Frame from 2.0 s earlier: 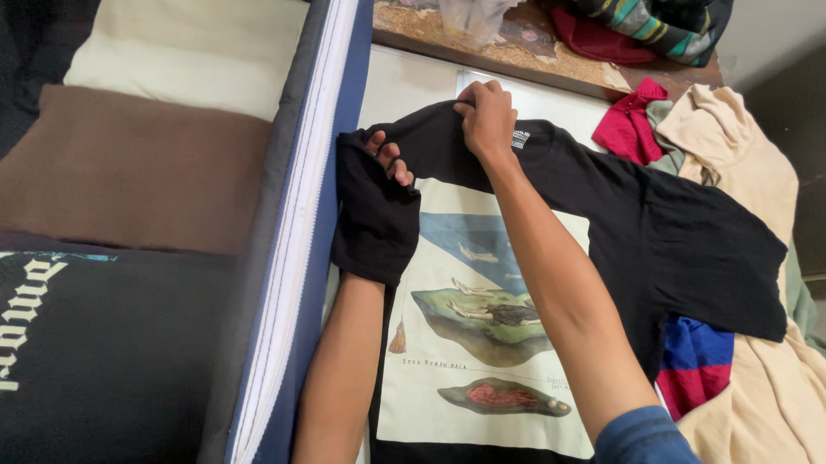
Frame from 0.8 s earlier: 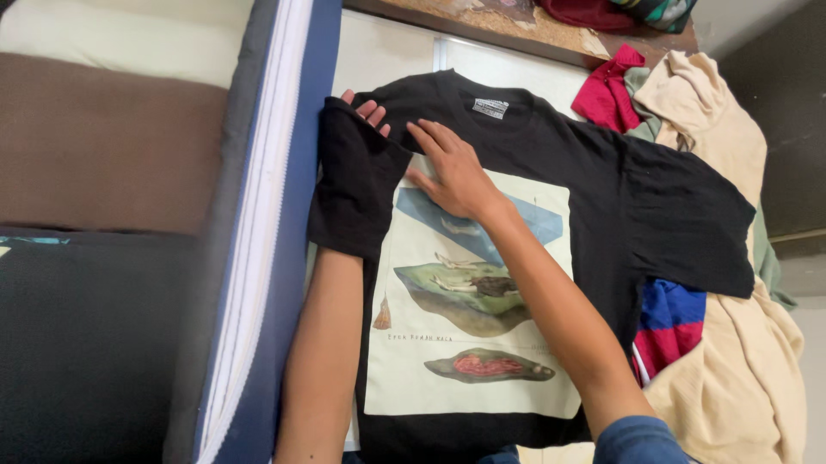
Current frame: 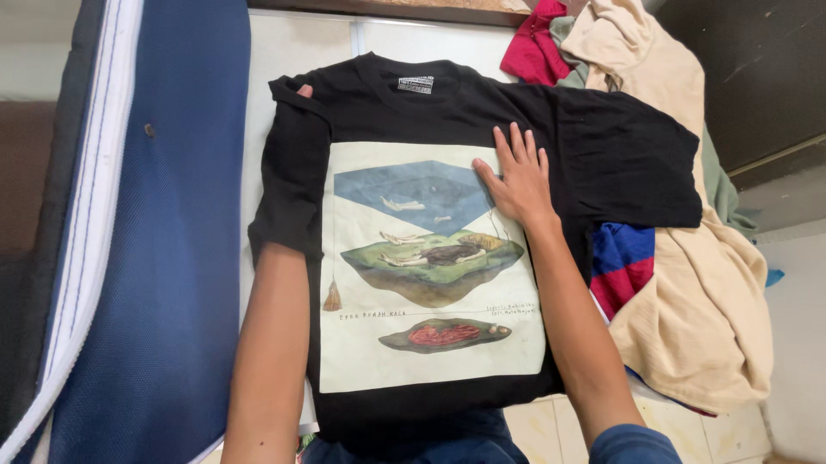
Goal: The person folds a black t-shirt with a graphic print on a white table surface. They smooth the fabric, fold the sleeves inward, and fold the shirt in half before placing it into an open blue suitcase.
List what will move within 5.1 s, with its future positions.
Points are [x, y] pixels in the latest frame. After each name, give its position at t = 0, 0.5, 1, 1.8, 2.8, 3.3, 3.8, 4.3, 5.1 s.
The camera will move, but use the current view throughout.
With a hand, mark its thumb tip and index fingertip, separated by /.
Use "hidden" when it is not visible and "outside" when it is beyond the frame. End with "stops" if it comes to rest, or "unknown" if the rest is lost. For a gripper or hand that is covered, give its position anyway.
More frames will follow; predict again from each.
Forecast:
left hand: [309, 107]/[310, 91] [244, 101]/[253, 83] [252, 101]/[250, 74] [353, 141]/[328, 93] [347, 171]/[332, 149] [335, 169]/[323, 156] [332, 227]/[327, 217] [278, 212]/[283, 192] [269, 225]/[275, 227]
right hand: [475, 165]/[497, 129] [473, 166]/[496, 131] [473, 167]/[496, 131] [360, 174]/[374, 137] [427, 156]/[431, 160] [426, 160]/[430, 162] [425, 161]/[428, 166] [397, 146]/[408, 124] [325, 62]/[328, 77]

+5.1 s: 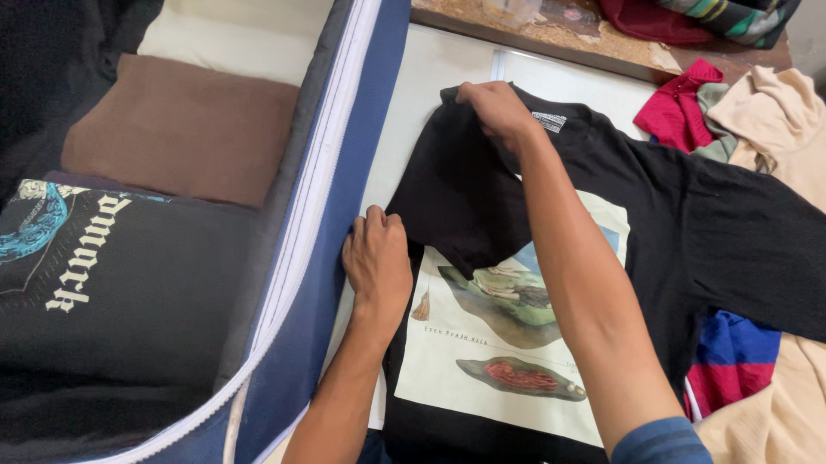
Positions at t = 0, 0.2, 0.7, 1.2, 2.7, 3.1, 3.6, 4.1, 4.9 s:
black t-shirt with graphic print: [516, 271] [517, 273] [518, 274] [521, 272] [527, 273] [518, 271] [515, 281] [517, 281] [532, 279]
left hand: [389, 235]/[394, 238] [390, 238]/[395, 240] [387, 238]/[387, 232] [385, 237]/[384, 227] [415, 248]/[412, 223] [465, 158]/[443, 119] [458, 152]/[423, 109] [444, 147]/[427, 110] [434, 166]/[430, 133]
right hand: [461, 96]/[458, 108] [445, 112]/[452, 92] [460, 78]/[460, 96] [438, 102]/[434, 84] [471, 293]/[462, 271] [472, 202]/[495, 154] [472, 212]/[514, 168] [460, 189]/[483, 142] [465, 277]/[462, 247]

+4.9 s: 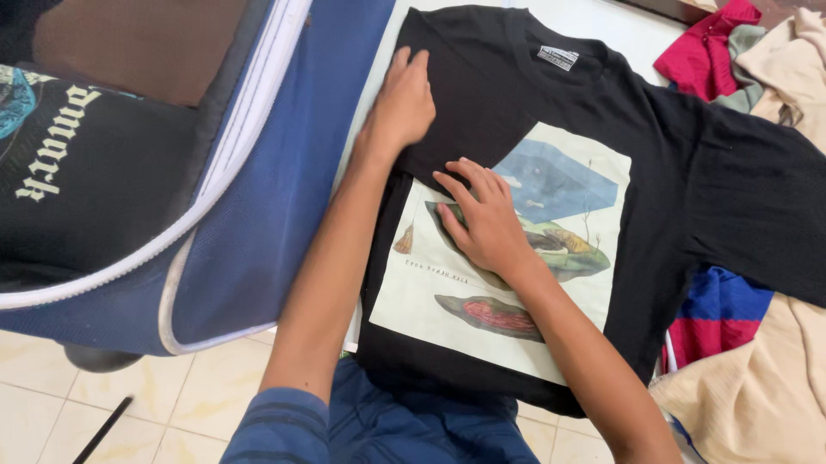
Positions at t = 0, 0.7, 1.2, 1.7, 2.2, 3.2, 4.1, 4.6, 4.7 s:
left hand: [420, 86]/[419, 47] [378, 288]/[368, 284] [364, 291]/[337, 264] [317, 286]/[323, 291] [331, 310]/[312, 304] [248, 374]/[237, 364] [447, 71]/[432, 24] [439, 72]/[431, 34] [440, 74]/[433, 35]
right hand: [439, 206]/[437, 173] [438, 209]/[436, 176] [440, 209]/[438, 177] [439, 210]/[437, 177] [438, 207]/[437, 175] [439, 209]/[440, 179] [520, 183]/[547, 144] [453, 146]/[481, 95] [453, 155]/[479, 103]

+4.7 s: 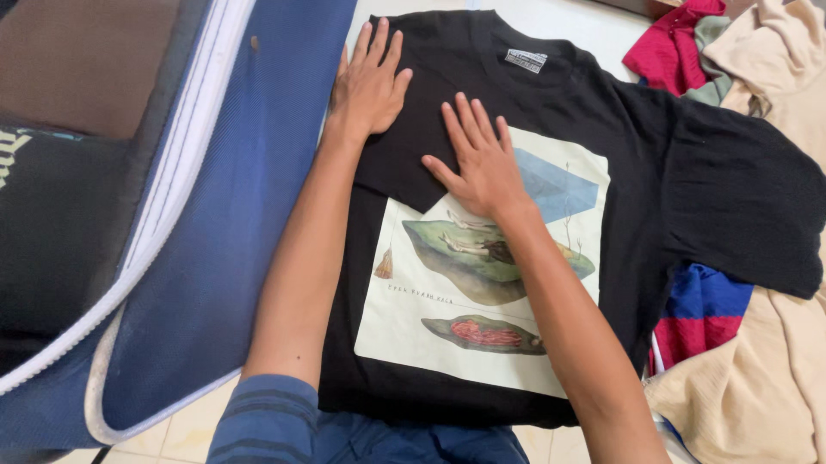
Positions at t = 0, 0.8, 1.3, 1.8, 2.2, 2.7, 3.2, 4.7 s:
black t-shirt with graphic print: [499, 229] [495, 228] [490, 227] [480, 217] [480, 217] [480, 217] [479, 212] [482, 218]
left hand: [407, 72]/[396, 30] [405, 74]/[392, 33] [408, 72]/[393, 29] [423, 65]/[399, 17] [443, 43]/outside [458, 65]/[443, 9] stops
right hand: [425, 159]/[449, 103] [420, 213]/[419, 200] [422, 179]/[423, 166] [410, 132]/[445, 75] [415, 126]/[446, 72] [534, 91]/[575, 57] [658, 88]/[689, 52] [574, 16]/[579, 15]

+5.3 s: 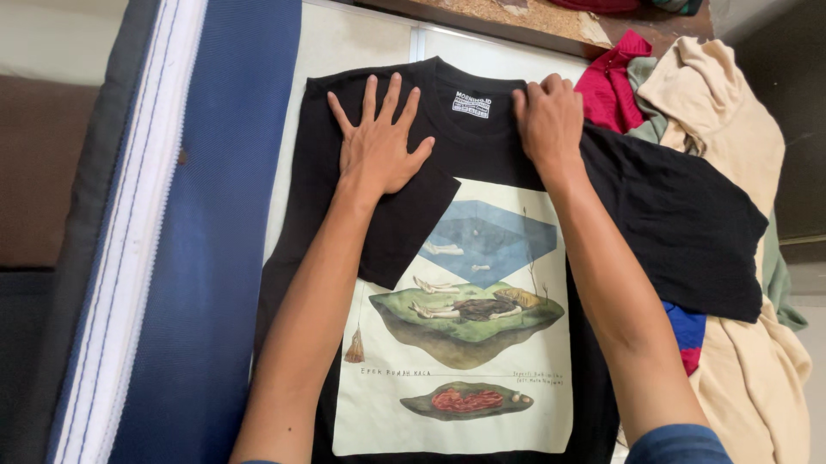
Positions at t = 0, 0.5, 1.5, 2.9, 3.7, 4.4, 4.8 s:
black t-shirt with graphic print: [465, 286] [460, 283] [433, 274] [451, 281] [446, 287] stops
left hand: [429, 141]/[414, 89] [426, 138]/[409, 86] [525, 259]/[532, 212] [553, 191]/[542, 162] [604, 149]/[577, 132] [592, 162]/[578, 131] [505, 270]/[495, 219]
right hand: [512, 98]/[530, 86] [506, 126]/[554, 82] [713, 233]/[735, 236] [632, 296]/[659, 278] [635, 300]/[646, 294] [632, 299]/[643, 294] [653, 393]/[660, 385]

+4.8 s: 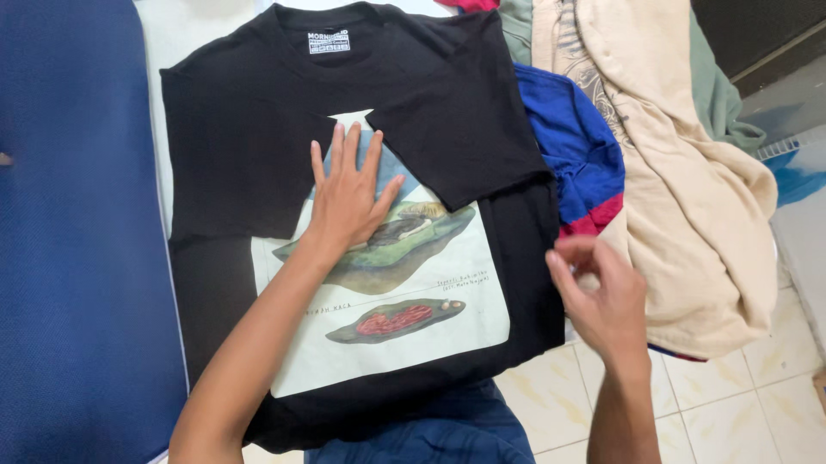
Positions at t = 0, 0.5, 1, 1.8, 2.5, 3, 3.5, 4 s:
left hand: [401, 178]/[380, 130] [397, 188]/[376, 138] [395, 190]/[373, 141] [397, 194]/[389, 143] [397, 190]/[385, 139] [262, 88]/[220, 47] [273, 94]/[233, 55] [275, 96]/[235, 56]
right hand: [554, 257]/[563, 248] [545, 360]/[542, 343] [583, 377]/[578, 360] [569, 227]/[580, 230] [529, 191]/[524, 167] [469, 10]/outside [482, 18]/[487, 16] [395, 67]/[419, 25]

